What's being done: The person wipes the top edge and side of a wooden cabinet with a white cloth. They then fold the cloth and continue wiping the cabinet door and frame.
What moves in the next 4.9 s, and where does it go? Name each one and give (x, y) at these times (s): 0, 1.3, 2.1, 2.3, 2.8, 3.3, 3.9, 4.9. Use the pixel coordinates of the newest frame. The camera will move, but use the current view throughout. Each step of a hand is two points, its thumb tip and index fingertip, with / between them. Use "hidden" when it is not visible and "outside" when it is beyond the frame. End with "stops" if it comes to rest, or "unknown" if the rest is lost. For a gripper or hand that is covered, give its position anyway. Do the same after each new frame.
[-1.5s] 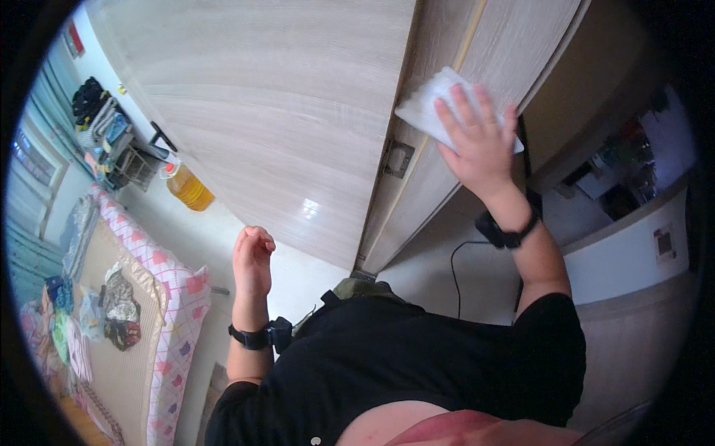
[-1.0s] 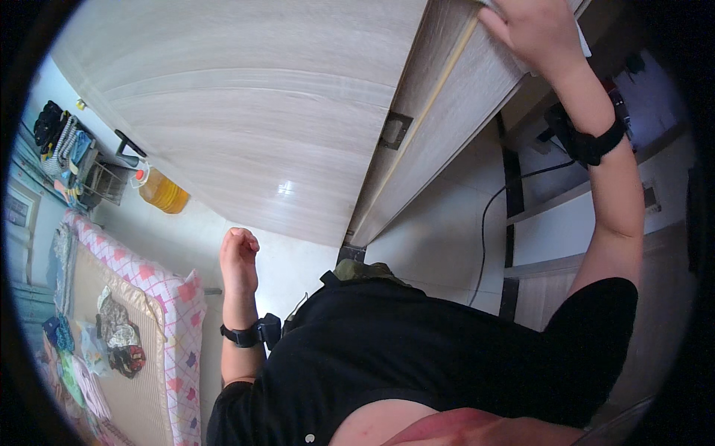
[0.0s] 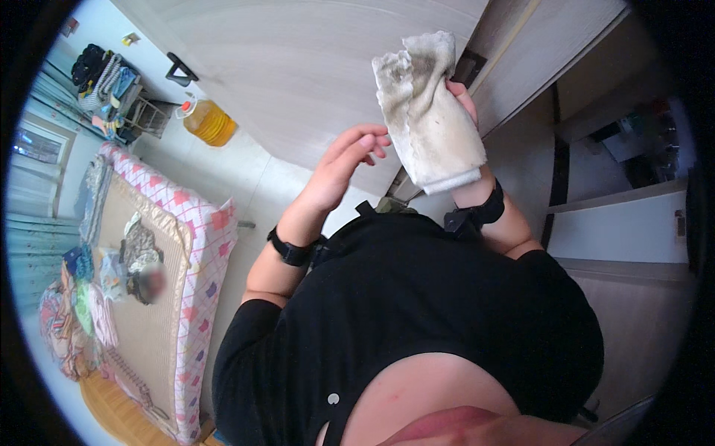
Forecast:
white cleaning cloth: (428, 111) (350, 156) (371, 147) (368, 153) (361, 156) (334, 164) (356, 123) (392, 120)
left hand: (365, 138)/(384, 133) (305, 146)/(326, 140) (365, 156)/(375, 146) (344, 150)/(327, 132) (351, 163)/(346, 159) (326, 160)/(310, 154) (395, 209)/(404, 177) (338, 168)/(344, 142)
right hand: (450, 80)/(402, 77) (383, 131)/(365, 137) (378, 139)/(370, 131) (384, 138)/(370, 130) (380, 141)/(365, 124) (343, 143)/(329, 129) (381, 96)/(375, 78) (451, 80)/(420, 63)

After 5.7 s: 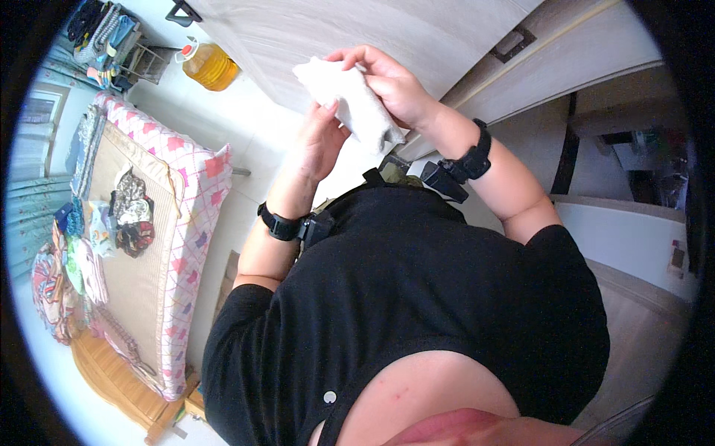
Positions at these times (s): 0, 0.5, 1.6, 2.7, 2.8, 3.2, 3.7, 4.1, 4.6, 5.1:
white cleaning cloth: (352, 100) (317, 120) (328, 126) (338, 120) (344, 119) (360, 110) hidden hidden hidden hidden
left hand: (328, 95)/(342, 79) (250, 114)/(294, 85) (271, 123)/(322, 105) (318, 108)/(343, 102) (328, 112)/(345, 106) (358, 109)/(357, 87) (354, 71)/(353, 55) (363, 72)/(366, 64) (372, 85)/(377, 90) (377, 78)/(381, 85)
right hand: (350, 79)/(341, 71) (406, 107)/(390, 112) (356, 145)/(333, 131) (374, 138)/(358, 135) (379, 139)/(362, 135) (371, 122)/(370, 96) unknown

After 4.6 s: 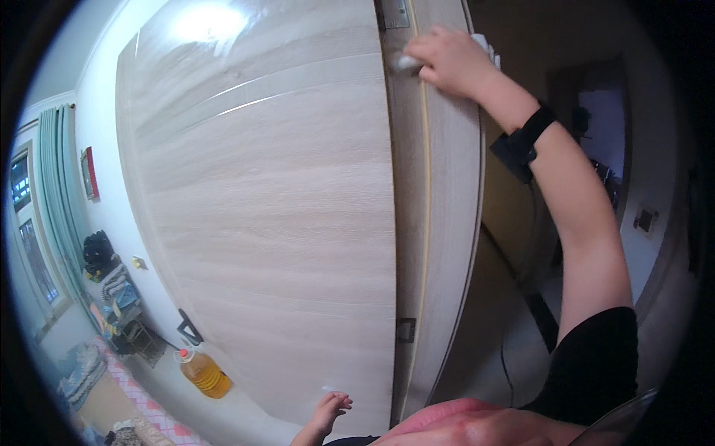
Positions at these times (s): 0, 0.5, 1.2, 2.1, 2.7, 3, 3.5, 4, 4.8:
white cleaning cloth: (441, 54) (446, 230) (421, 56) (423, 43) (462, 115) (426, 56) (452, 286) (457, 247) (462, 165)
left hand: (340, 395)/(345, 397) (341, 391)/(346, 394) (339, 398)/(342, 401) (356, 398)/(354, 397) (389, 392)/(386, 388) (373, 396)/(369, 394) (362, 396)/(362, 397) (350, 395)/(351, 396) (348, 398)/(349, 400)
right hand: (424, 67)/(411, 55) (443, 245)/(431, 241) (415, 60)/(409, 51) (410, 46)/(410, 41) (422, 136)/(420, 133) (414, 56)/(408, 55) (433, 303)/(427, 300) (456, 93)/(449, 87) (457, 174)/(470, 160)

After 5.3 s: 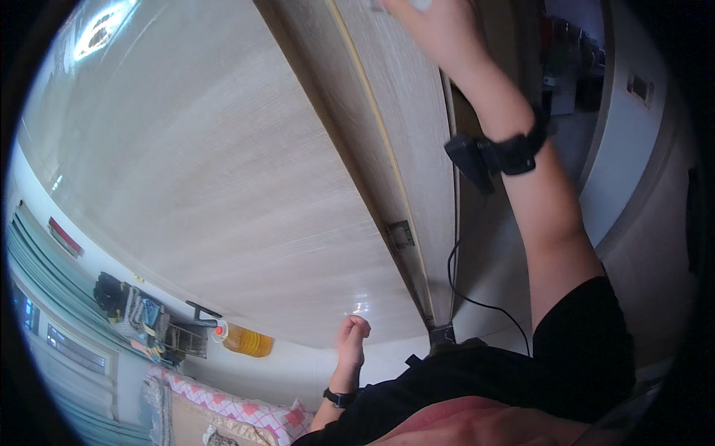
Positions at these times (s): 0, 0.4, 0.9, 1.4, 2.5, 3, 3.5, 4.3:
white cleaning cloth: (411, 4) (419, 27) (429, 57) (432, 110) hidden hidden hidden hidden
left hand: (361, 324)/(363, 323) (332, 301)/(338, 305) (338, 299)/(350, 306) (331, 301)/(336, 306) (312, 260)/(301, 259) (336, 240)/(321, 227) (344, 186)/(325, 175) (323, 169)/(257, 130)
right hand: (389, 12)/outside outside (409, 58)/(431, 36) (424, 106)/(436, 87) unknown

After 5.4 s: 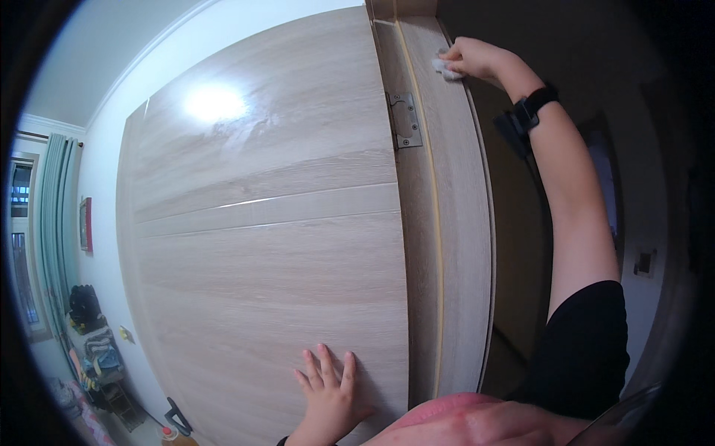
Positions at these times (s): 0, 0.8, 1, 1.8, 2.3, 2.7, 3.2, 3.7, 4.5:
white cleaning cloth: (448, 67) (445, 93) (455, 109) (477, 158) (467, 378) (471, 336) (468, 365) (463, 284) outside
left hand: (368, 403)/(346, 354) (371, 404)/(347, 353) (377, 406)/(353, 357) (367, 432)/(341, 392) outside outside (478, 397)/(472, 378) (447, 337)/(469, 299) (370, 18)/outside
right hand: (446, 63)/(444, 59) (443, 93)/(438, 81) (459, 119)/(453, 102) (481, 175)/(470, 151) (465, 389)/(471, 363) (473, 352)/(474, 322) (504, 339)/(469, 338) (474, 379)/(458, 377) (456, 390)/(448, 386)

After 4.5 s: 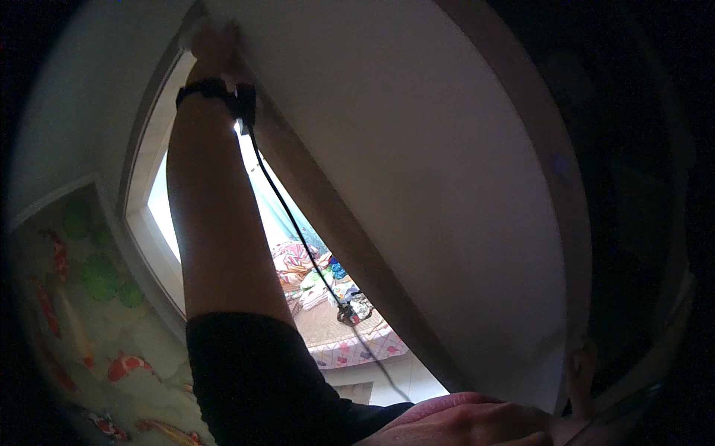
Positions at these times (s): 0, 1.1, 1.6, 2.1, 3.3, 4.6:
white cleaning cloth: (201, 33) (415, 324) hidden hidden hidden (424, 331)
left hand: (262, 29)/(234, 25) (454, 346)/(434, 331) (415, 268)/(376, 244) (455, 312)/(431, 284) (351, 210)/(329, 183) (450, 327)/(401, 316)
right hand: (577, 362)/(583, 349) (548, 411)/(552, 409) (544, 421)/(546, 414) (545, 429)/(548, 420) (535, 435)/(536, 431) (529, 442)/(533, 437)

